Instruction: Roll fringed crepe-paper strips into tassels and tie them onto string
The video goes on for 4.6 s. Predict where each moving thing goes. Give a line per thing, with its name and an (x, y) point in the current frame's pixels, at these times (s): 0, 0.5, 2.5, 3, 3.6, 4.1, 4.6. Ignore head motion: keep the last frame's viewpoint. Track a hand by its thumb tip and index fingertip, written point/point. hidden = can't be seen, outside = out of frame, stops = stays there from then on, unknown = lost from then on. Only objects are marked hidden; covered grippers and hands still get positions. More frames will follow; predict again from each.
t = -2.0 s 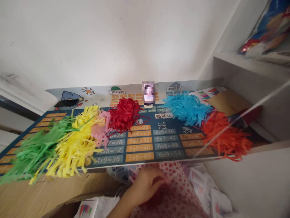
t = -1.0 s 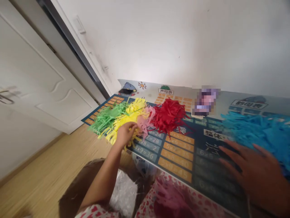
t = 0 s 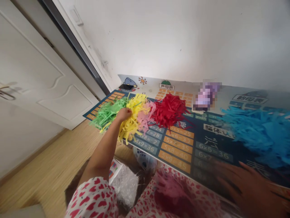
yellow fringed crepe-paper strip: hidden hidden hidden (120, 84) (145, 121) (123, 157) (158, 157)
right hand: (220, 179)/(212, 169) (209, 180)/(202, 169) (205, 186)/(197, 177) (192, 180)/(185, 172) (148, 123)/(150, 121) (133, 164)/(136, 164) unknown

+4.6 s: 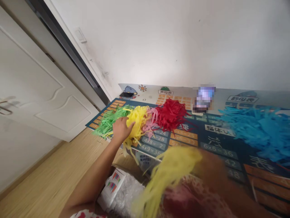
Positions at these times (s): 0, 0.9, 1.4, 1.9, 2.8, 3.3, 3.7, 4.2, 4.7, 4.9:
yellow fringed crepe-paper strip: (168, 159) (231, 156) (205, 144) (207, 147) (211, 162) (208, 159) (208, 160) (210, 156) (205, 153) (206, 153)
left hand: (135, 121)/(129, 118) (222, 168)/(235, 159) (192, 128)/(189, 131) (193, 145)/(200, 143) (201, 165)/(206, 160) (195, 167)/(204, 159) (202, 163)/(206, 161) (199, 148)/(197, 151) (195, 146)/(191, 149) (195, 146)/(191, 148)

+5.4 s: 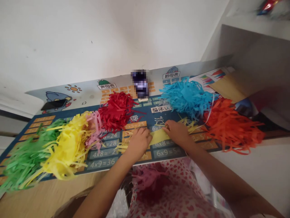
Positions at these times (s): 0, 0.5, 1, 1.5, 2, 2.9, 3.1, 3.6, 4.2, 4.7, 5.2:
yellow fringed crepe-paper strip: (158, 136) (157, 137) (154, 135) (154, 135) (154, 135) (152, 134) (152, 135) (154, 133) stops
left hand: (149, 139)/(150, 138) (153, 148)/(150, 143) (147, 141)/(147, 143) (144, 136)/(143, 140) (144, 135)/(142, 138) (147, 137)/(147, 136) (146, 138)/(147, 139) (144, 134)/(144, 135) (147, 137)/(149, 136) (148, 135)/(147, 136) (146, 137)/(147, 137)
right hand: (164, 128)/(166, 126) (164, 141)/(164, 142) (161, 138)/(162, 138) (160, 130)/(164, 132) (161, 131)/(164, 132) (157, 137)/(157, 133) (157, 136)/(159, 136) (161, 131)/(163, 131) (161, 130)/(162, 131) (159, 131)/(160, 131) (162, 131)/(164, 132)

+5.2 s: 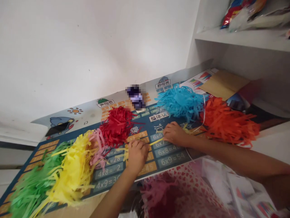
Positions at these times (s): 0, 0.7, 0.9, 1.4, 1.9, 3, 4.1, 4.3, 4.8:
yellow fringed crepe-paper strip: (156, 142) (157, 142) (159, 140) (156, 140) (157, 154) (155, 174) (149, 172) (151, 177) (153, 164)
left hand: (148, 147)/(149, 147) (147, 145)/(146, 147) (150, 146)/(155, 142) (156, 145)/(157, 145) (148, 148)/(151, 146) (150, 158)/(150, 162) (142, 154)/(148, 154) (149, 158)/(154, 158) (152, 161)/(156, 162)
right hand: (163, 139)/(166, 139) (166, 136)/(167, 136) (166, 136)/(167, 136) (157, 142)/(160, 143) (151, 145)/(152, 145) (153, 157)/(154, 159) (150, 149)/(149, 149) (154, 155)/(152, 155) (156, 157)/(156, 159)

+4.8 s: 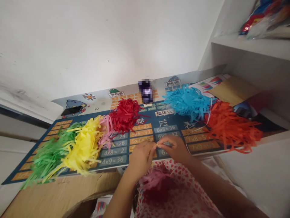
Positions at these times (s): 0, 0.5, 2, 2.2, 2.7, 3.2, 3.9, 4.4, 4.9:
yellow fringed crepe-paper strip: (155, 149) (154, 155) (162, 154) (164, 155) (161, 158) (165, 170) (149, 186) (155, 186) (151, 179)
white string: (209, 118) (209, 118) (209, 118) (209, 118) (207, 119) (191, 137) (171, 150) (187, 149) (155, 159)
left hand: (155, 147)/(158, 148) (155, 147)/(156, 146) (158, 143)/(161, 142) (163, 143)/(163, 145) (159, 146)/(160, 149) (166, 150)/(167, 153) (152, 176)/(150, 185) (150, 178)/(150, 182) (150, 157)/(148, 158)
right hand: (159, 144)/(158, 145) (159, 143)/(159, 146) (162, 140)/(160, 141) (183, 119)/(182, 121) (219, 101)/(216, 104) (200, 119)/(196, 120) (194, 115)/(195, 116) (200, 114)/(199, 116) (157, 159)/(157, 166)

